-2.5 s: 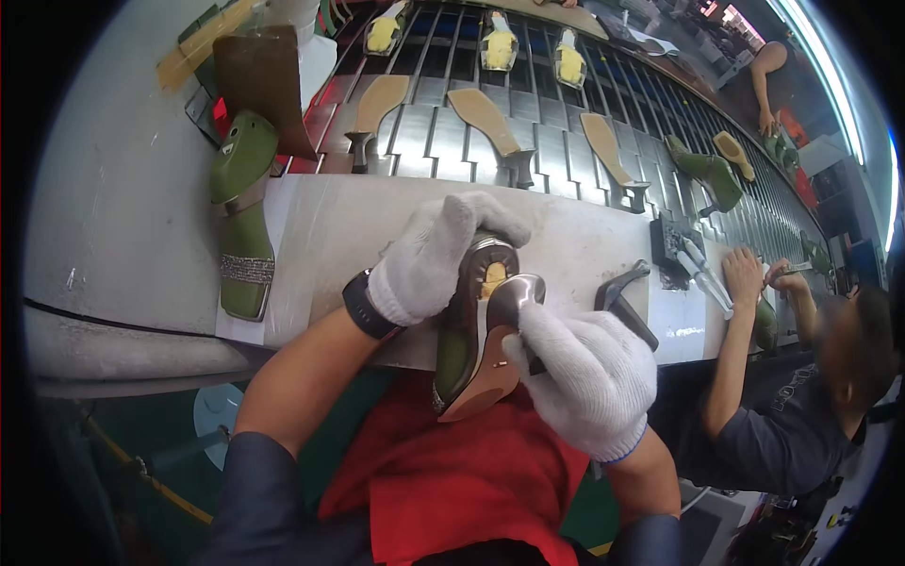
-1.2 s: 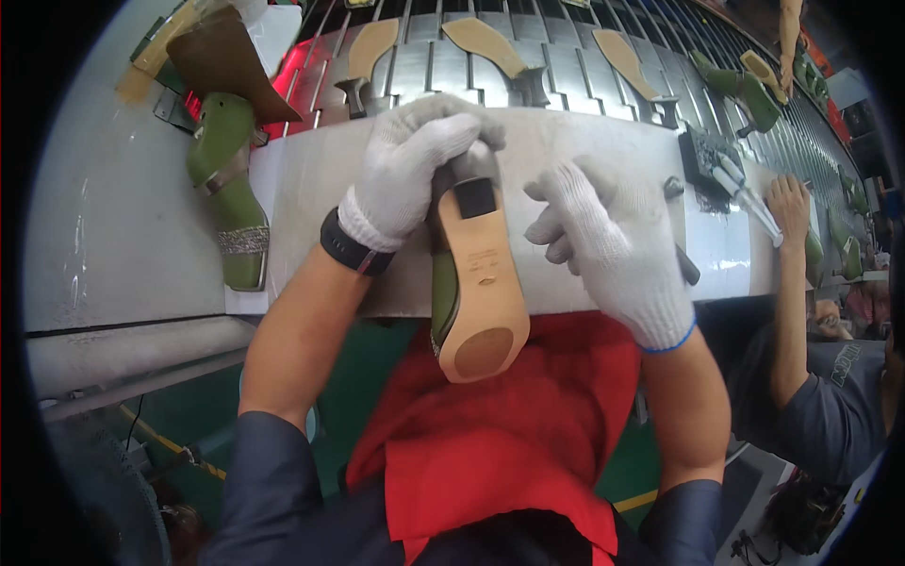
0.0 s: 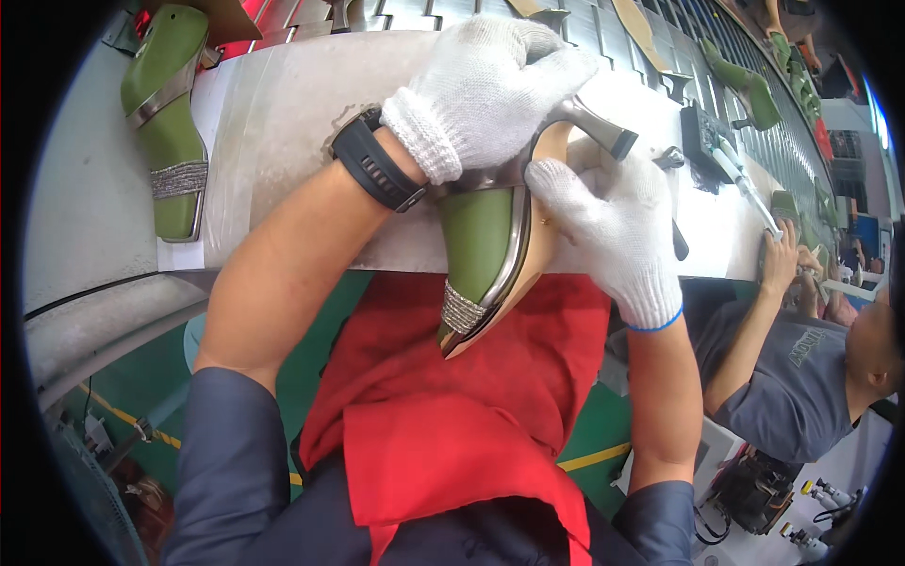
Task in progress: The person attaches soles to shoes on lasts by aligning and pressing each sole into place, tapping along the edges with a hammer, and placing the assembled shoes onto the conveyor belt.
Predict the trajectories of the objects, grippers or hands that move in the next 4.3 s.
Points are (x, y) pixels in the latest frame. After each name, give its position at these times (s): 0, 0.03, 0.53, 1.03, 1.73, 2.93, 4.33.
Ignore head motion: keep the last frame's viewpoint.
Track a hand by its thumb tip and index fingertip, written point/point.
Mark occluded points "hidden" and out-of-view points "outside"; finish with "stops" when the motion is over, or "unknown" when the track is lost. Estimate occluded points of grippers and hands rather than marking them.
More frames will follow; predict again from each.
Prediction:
sandal upper on green last: (484, 198) (484, 197) (473, 191) (463, 173) (455, 180) (517, 187) (519, 189)
tan sole with metallic heel: (537, 226) (537, 226) (524, 226) (465, 228) (446, 256) (547, 202) (539, 200)
dark cobbler's hammer: (676, 219) (676, 219) (676, 219) (676, 219) hidden (663, 246) (667, 200)
left hand: (582, 68)/(569, 79) (584, 68)/(571, 80) (530, 103)/(527, 46) (447, 284)/(423, 163) (443, 289)/(443, 201) (504, 223)/(555, 121) (495, 227)/(555, 126)
right hand: (528, 169)/(548, 122) (528, 169)/(549, 125) (495, 136)/(537, 85) (513, 210)/(534, 119) (488, 232)/(500, 163) (637, 232)/(636, 195) (619, 200)/(613, 164)

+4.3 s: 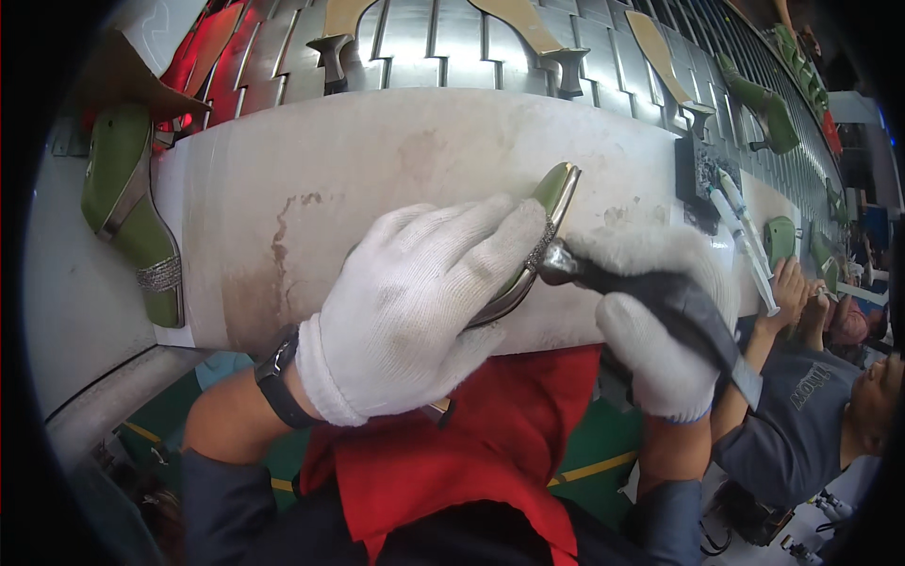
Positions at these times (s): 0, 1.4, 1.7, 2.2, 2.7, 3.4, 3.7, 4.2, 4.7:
sandal upper on green last: (495, 283) (459, 284) (456, 284) (524, 279) (535, 293) (542, 283) (515, 277) (584, 418) (395, 480)
tan sole with metallic heel: (516, 294) (458, 333) (471, 319) (437, 395) (440, 399) (447, 404) (427, 398) (641, 420) (590, 552)
dark cobbler's hammer: (662, 300) (483, 433) (469, 453) (625, 375) (661, 347) (684, 280) (649, 236) (743, 499) hidden
left hand: (474, 314)/(533, 212) (448, 295)/(471, 218) (437, 286)/(464, 216) (518, 318)/(521, 185) (518, 340)/(540, 202) (516, 331)/(546, 182) (496, 312)/(524, 162) (608, 442)/(803, 247) (598, 491)/(723, 500)
right hand: (603, 303)/(601, 257) (451, 409)/(456, 380) (441, 406)/(440, 375) (580, 358)/(601, 311) (610, 323)/(620, 285) (638, 261)/(620, 243) (615, 196)/(598, 185) (722, 488)/(766, 409) outside/(771, 534)

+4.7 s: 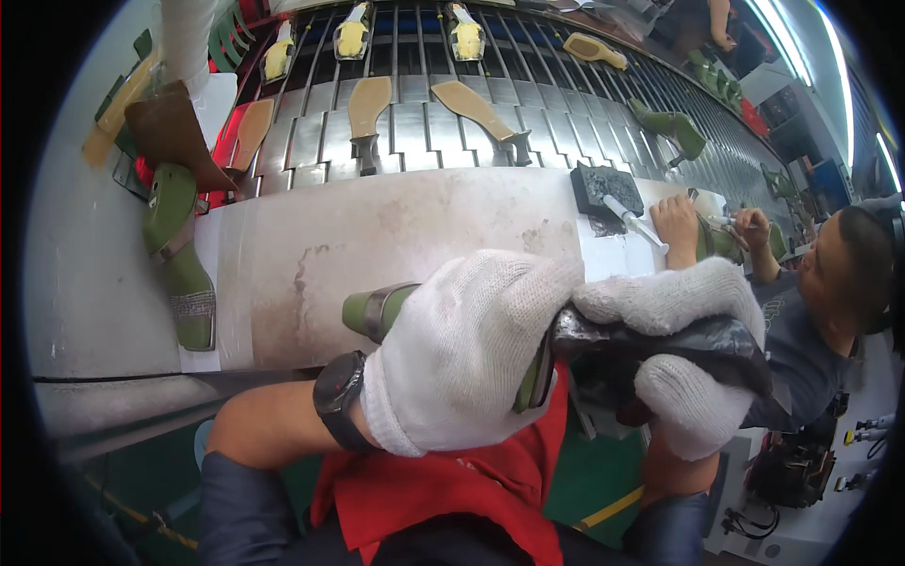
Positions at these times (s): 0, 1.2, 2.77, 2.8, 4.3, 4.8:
sandal upper on green last: (410, 318) (381, 300) (383, 301) (383, 302) (380, 288) (385, 293)
tan sole with metallic heel: (546, 379) (438, 301) (453, 307) (453, 308) (446, 296) (452, 293)
dark cobbler's hammer: (672, 347) (501, 353) (475, 266) (471, 265) (510, 323) (485, 277)
left hand: (542, 352)/(575, 267) (437, 365)/(417, 346) (429, 367)/(420, 364) (429, 369)/(421, 366) (423, 354)/(411, 342) (426, 354)/(421, 352)
right hand: (640, 373)/(651, 294) (494, 351)/(484, 321) (445, 291)/(441, 273) (440, 287)/(438, 268) (523, 336)/(514, 305) (499, 246)/(475, 255)

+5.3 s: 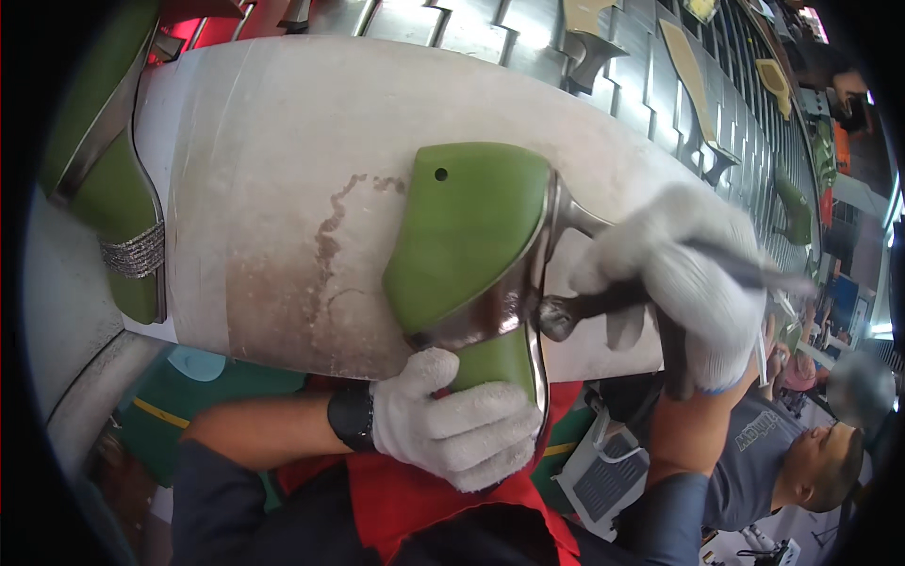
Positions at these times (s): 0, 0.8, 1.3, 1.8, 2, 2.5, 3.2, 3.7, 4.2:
sandal upper on green last: (478, 290) (421, 282) outside outside stops
tan sole with metallic heel: (546, 276) (386, 346) outside (491, 5) stops
dark cobbler's hammer: (651, 287) (678, 281) stops
tan sole with metallic heel: (693, 92) (693, 92) (693, 92) (698, 84) (732, 51) outside (423, 424) (523, 175) (536, 164)
sandal upper on green last: hidden outside outside outside outside outside (328, 389) (179, 188) (159, 188)
left hand: (515, 419)/(524, 436) (140, 335)/(242, 191) (416, 322)/(425, 259) (431, 335)/(420, 266) (417, 342)/(408, 276) (391, 338)/(388, 291) (351, 347)/(314, 369) (235, 218)/(209, 148) (216, 207)/(187, 144)
right hand: (657, 261)/(625, 261) (684, 353)/(568, 276) outside (709, 117)/(719, 110) (735, 65)/(745, 81) outside (411, 420)/(363, 401) (584, 116)/(614, 106) (433, 235)/(443, 245)

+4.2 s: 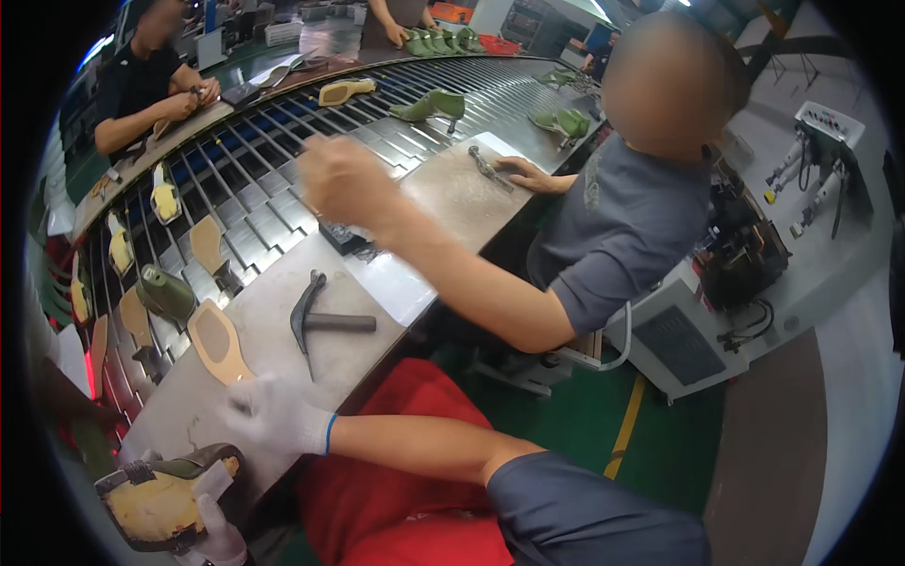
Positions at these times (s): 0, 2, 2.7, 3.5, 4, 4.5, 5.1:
tan sole with metallic heel: (223, 354) (239, 469) (238, 489) (215, 440) (213, 426) (224, 494) (232, 560)
sandal upper on green last: (163, 499) (159, 491) (141, 485) (166, 490) (163, 474) (129, 482) (145, 535)
left hand: (193, 493)/(159, 475) (228, 523)/(173, 390) (165, 489)/(168, 401) (120, 390)/(158, 342) (137, 392)/(151, 330) (134, 491)/(155, 425) (159, 526)/(149, 514)
right hand: (221, 406)/(245, 411) (266, 494)/(256, 494) (259, 500)/(255, 502) (233, 444)/(224, 430) (222, 426)/(213, 408) (241, 481)/(242, 479) (249, 559)/(253, 549)

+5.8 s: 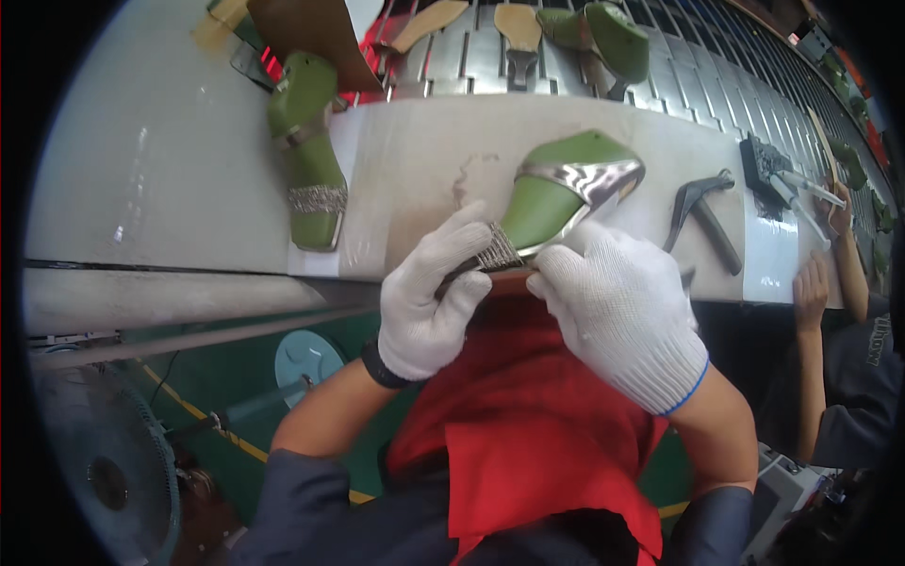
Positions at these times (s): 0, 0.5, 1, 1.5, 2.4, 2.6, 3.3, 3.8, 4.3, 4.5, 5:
tan sole with metallic heel: (512, 280) (548, 280) (551, 280) (572, 280) (543, 248) (534, 237) (603, 234) (604, 247) (606, 244) (607, 246) (606, 235)
sandal upper on green last: (554, 195) (571, 203) (576, 212) (538, 255) (512, 237) (503, 228) (557, 231) stops
left hand: (476, 271)/(474, 227) (510, 269)/(521, 238) (626, 189)/(608, 145) (585, 185)/(598, 165) (551, 97)/(589, 144) (533, 86)/(554, 103) (607, 93)/(621, 114) (626, 102)/(627, 123) (620, 108)/(622, 127) (623, 112)/(624, 124) (630, 118)/(619, 119)
right hand: (548, 282)/(570, 277) (581, 283)/(576, 256) (664, 254)/(663, 235) (579, 270)/(576, 216) (573, 207)/(536, 148) (591, 147)/(580, 131) (599, 138)/(625, 139) (585, 183)/(608, 156) (598, 207)/(614, 192) (591, 204)/(611, 175) (582, 228)/(607, 205)

